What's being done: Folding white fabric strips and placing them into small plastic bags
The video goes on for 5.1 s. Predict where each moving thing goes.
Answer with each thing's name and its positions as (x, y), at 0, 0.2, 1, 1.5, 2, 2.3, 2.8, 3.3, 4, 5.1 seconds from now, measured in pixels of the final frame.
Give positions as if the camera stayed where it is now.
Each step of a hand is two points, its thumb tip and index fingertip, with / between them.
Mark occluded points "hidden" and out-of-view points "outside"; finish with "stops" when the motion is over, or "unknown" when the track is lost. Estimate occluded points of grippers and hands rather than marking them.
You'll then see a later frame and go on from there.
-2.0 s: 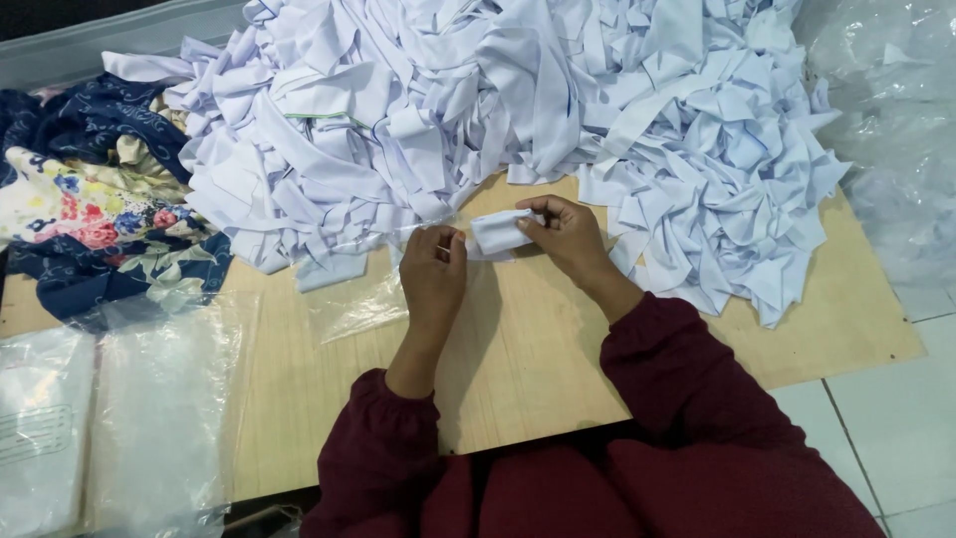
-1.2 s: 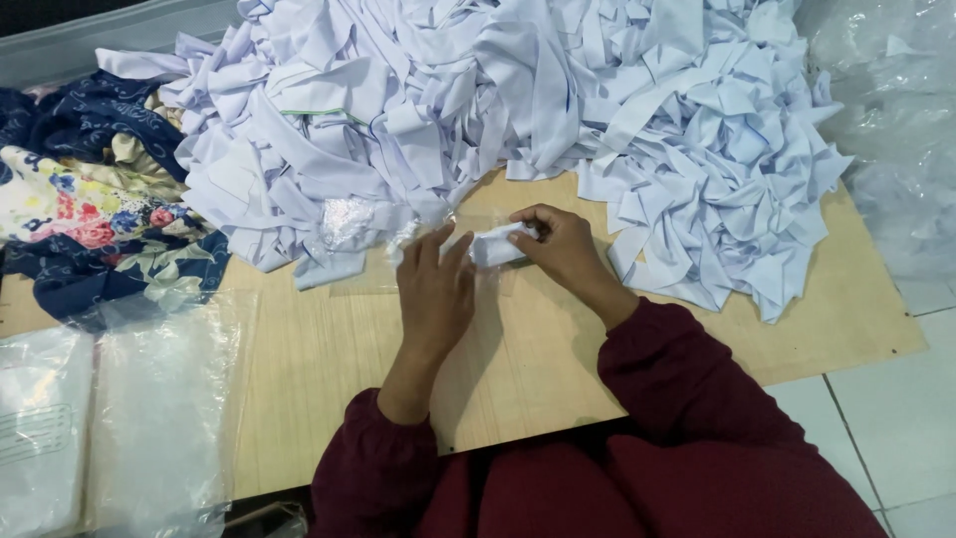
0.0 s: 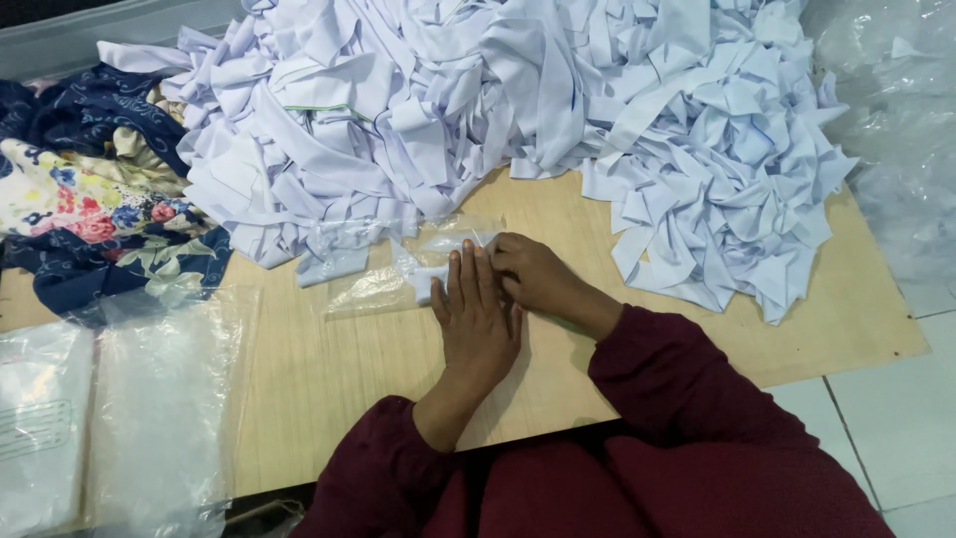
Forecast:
white fabric strip: (444, 282) (431, 283) (386, 286) (360, 281) (351, 286) (322, 309) (342, 301) (330, 315) hidden (319, 334)
small clear plastic bag: (403, 271) (401, 268) (389, 271) (389, 270) (396, 273) (382, 277) (407, 263) (405, 270) (407, 264) (384, 283)
left hand: (520, 306)/(482, 252) (519, 312)/(481, 254) (464, 319)/(432, 261) (410, 318)/(396, 264) (384, 306)/(367, 266) (357, 306)/(342, 282) (404, 290)/(364, 263) (398, 295)/(361, 270) (383, 292)/(350, 272) (353, 292)/(300, 265)
right hand: (500, 282)/(494, 277) (508, 285)/(496, 282) (447, 298)/(465, 286) (432, 299)/(449, 293) (432, 286)/(439, 290) (447, 252)/(420, 240) (470, 234)/(449, 204) (450, 237)/(438, 213) (451, 221)/(468, 166) (433, 227)/(425, 217)

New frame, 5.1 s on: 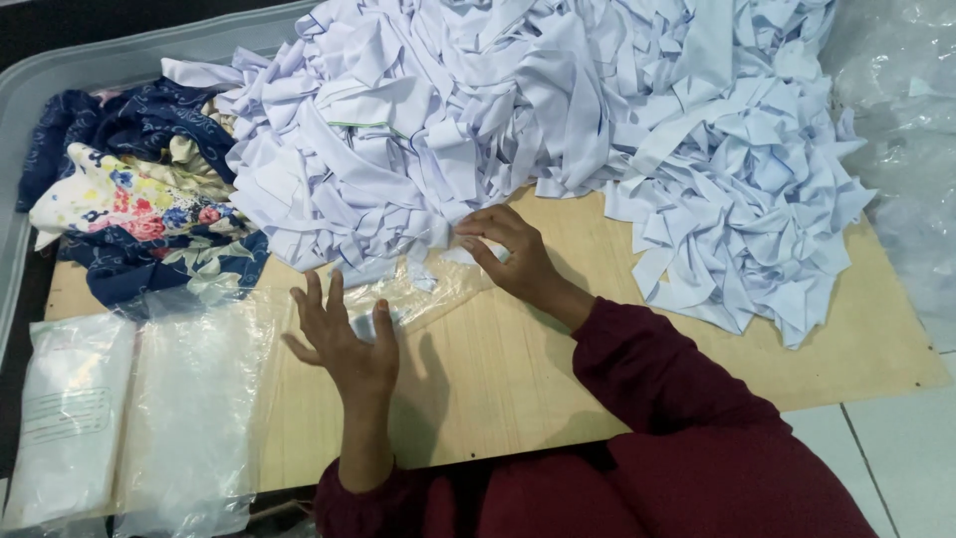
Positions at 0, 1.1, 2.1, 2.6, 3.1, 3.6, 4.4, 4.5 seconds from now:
small clear plastic bag: (412, 294) (419, 345) stops
white fabric strip: hidden (373, 127) (544, 246) (540, 252) (550, 241) (550, 223) (530, 237) (528, 237)
left hand: (382, 301)/(334, 273) (374, 157)/(362, 114) (546, 258)/(529, 215) (525, 270)/(525, 227) (485, 239)/(488, 220) (439, 243)/(445, 220) (469, 224)/(473, 231) (428, 218)/(437, 226)
right hand: (462, 242)/(455, 233) (380, 130)/(382, 126) (571, 216)/(562, 213) (531, 263)/(546, 250) (600, 205)/(600, 192) (657, 185)/(672, 159) (609, 223)/(601, 190) (637, 213)/(629, 190)

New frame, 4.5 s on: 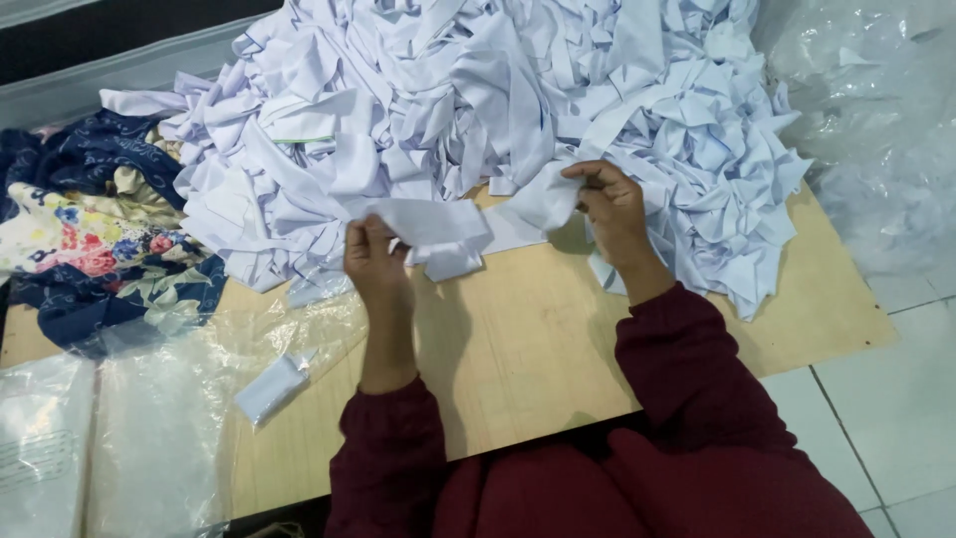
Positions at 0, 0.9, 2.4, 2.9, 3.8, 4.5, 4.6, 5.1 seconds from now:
white fabric strip: (475, 227) (354, 285) (458, 251) (456, 251) (471, 245) (463, 243) (460, 245) (445, 252)
right hand: (580, 193)/(569, 171) (593, 199)/(580, 177) (575, 198)/(577, 181) (573, 198)/(572, 184) (577, 256)/(579, 243) (560, 202)/(559, 196) (560, 203)/(558, 196) (565, 199)/(568, 186)

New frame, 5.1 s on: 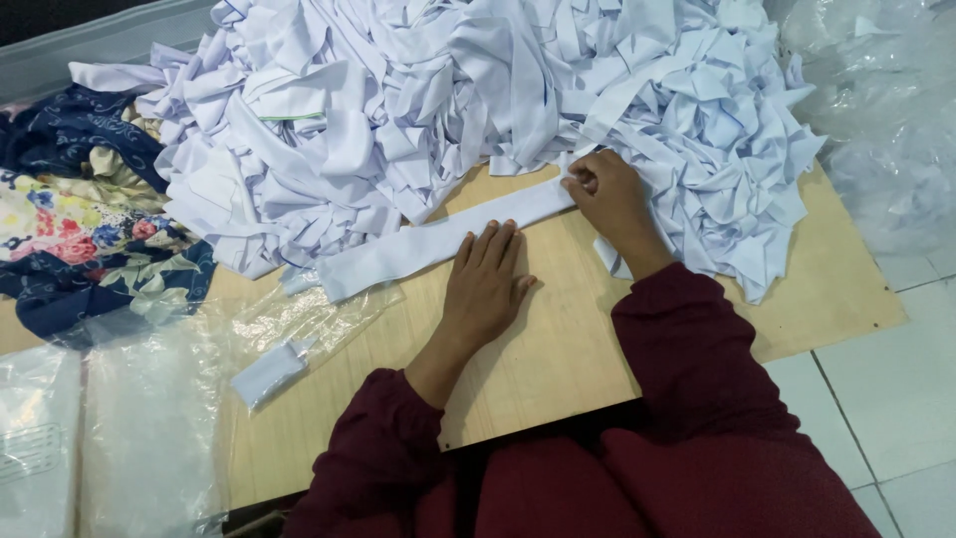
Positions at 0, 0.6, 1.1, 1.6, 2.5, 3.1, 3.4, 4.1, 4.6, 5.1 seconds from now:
white fabric strip: (445, 239) (443, 238) (454, 234) (523, 216) (534, 212) (523, 216) (497, 225) (497, 221) (464, 236) (491, 226)
left hand: (535, 276)/(518, 236) (537, 276)/(519, 232) (543, 275)/(523, 226) (591, 267)/(569, 222) (593, 274)/(561, 230) (594, 275)/(560, 233) (594, 284)/(562, 237) (579, 288)/(565, 273) (576, 287)/(563, 272) (455, 227)/(456, 218)
right hand: (569, 184)/(572, 170) (568, 191)/(575, 186) (579, 180)/(583, 161) (641, 168)/(647, 148) (661, 163)/(667, 144) (618, 160)/(624, 139) (530, 157)/(534, 133) (432, 243)/(417, 226) (479, 196)/(466, 181) (543, 213)/(547, 191)

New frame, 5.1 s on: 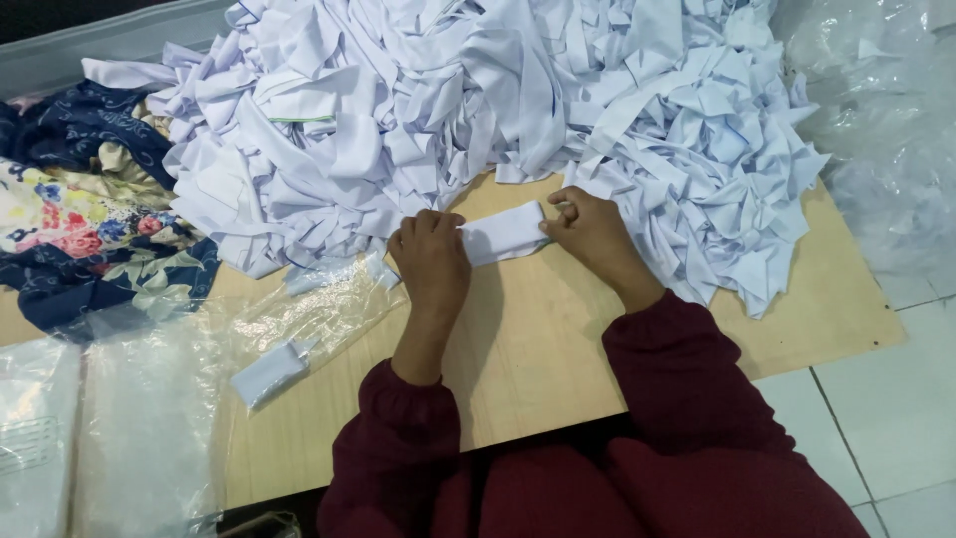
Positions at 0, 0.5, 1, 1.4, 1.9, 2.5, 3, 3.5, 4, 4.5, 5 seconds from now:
white fabric strip: (496, 236) (521, 224) (526, 221) (528, 219) (528, 216) (524, 220) (524, 223) (525, 225) (514, 221) (488, 229) (511, 227)
left hand: (460, 236)/(461, 227) (478, 258)/(474, 254) (475, 242)/(490, 239) (475, 242)/(491, 240) (469, 232)/(490, 231) (491, 242)/(486, 235) (499, 256)/(495, 240) (503, 239)/(499, 223) (483, 213)/(509, 229) (482, 230)/(485, 221) (494, 224)/(503, 215)
right hand: (548, 225)/(553, 203) (569, 179)/(568, 147) (505, 276)/(503, 273) (502, 273)/(501, 270) (507, 265)/(513, 262) (514, 257)/(514, 245) (512, 262)/(519, 260) (514, 269)/(515, 247) (514, 235)/(518, 231) (497, 259)/(493, 249) (521, 222)/(520, 208)

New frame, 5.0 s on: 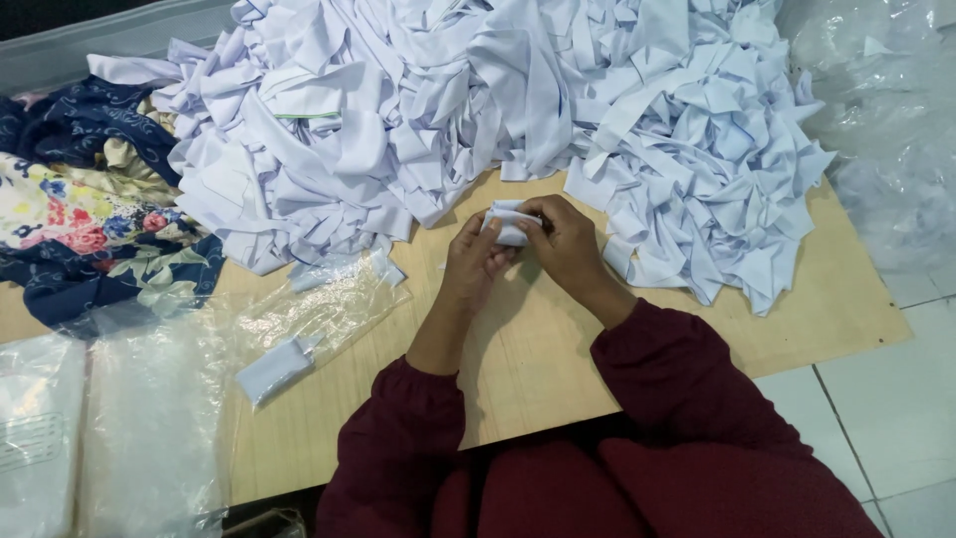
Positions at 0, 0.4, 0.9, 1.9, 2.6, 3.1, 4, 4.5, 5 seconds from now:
white fabric strip: (275, 371) (275, 371) (275, 371) (275, 371) (382, 307) stops
small clear plastic bag: (321, 318) (321, 318) (321, 318) (303, 330) (420, 284) (428, 279) (422, 278) stops
white fabric strip: (509, 224) (510, 225) (507, 235) (512, 224) (526, 259) (489, 248) (480, 238) (464, 239) (439, 245)
left hand: (493, 222)/(502, 213) (515, 231)/(507, 210) (505, 227)/(501, 216) (397, 274)/(380, 278) (493, 268)/(494, 273) (510, 280)/(512, 268) (526, 288)/(492, 247) (513, 291)/(483, 242) (508, 292)/(481, 237)
right hand: (519, 220)/(519, 205) (524, 212)/(522, 208) (519, 216)/(516, 209) (519, 219)/(522, 206) (531, 253)/(531, 245) (504, 245)/(506, 228) (503, 248)/(508, 243) (496, 252)/(496, 246) (496, 254)/(496, 256)

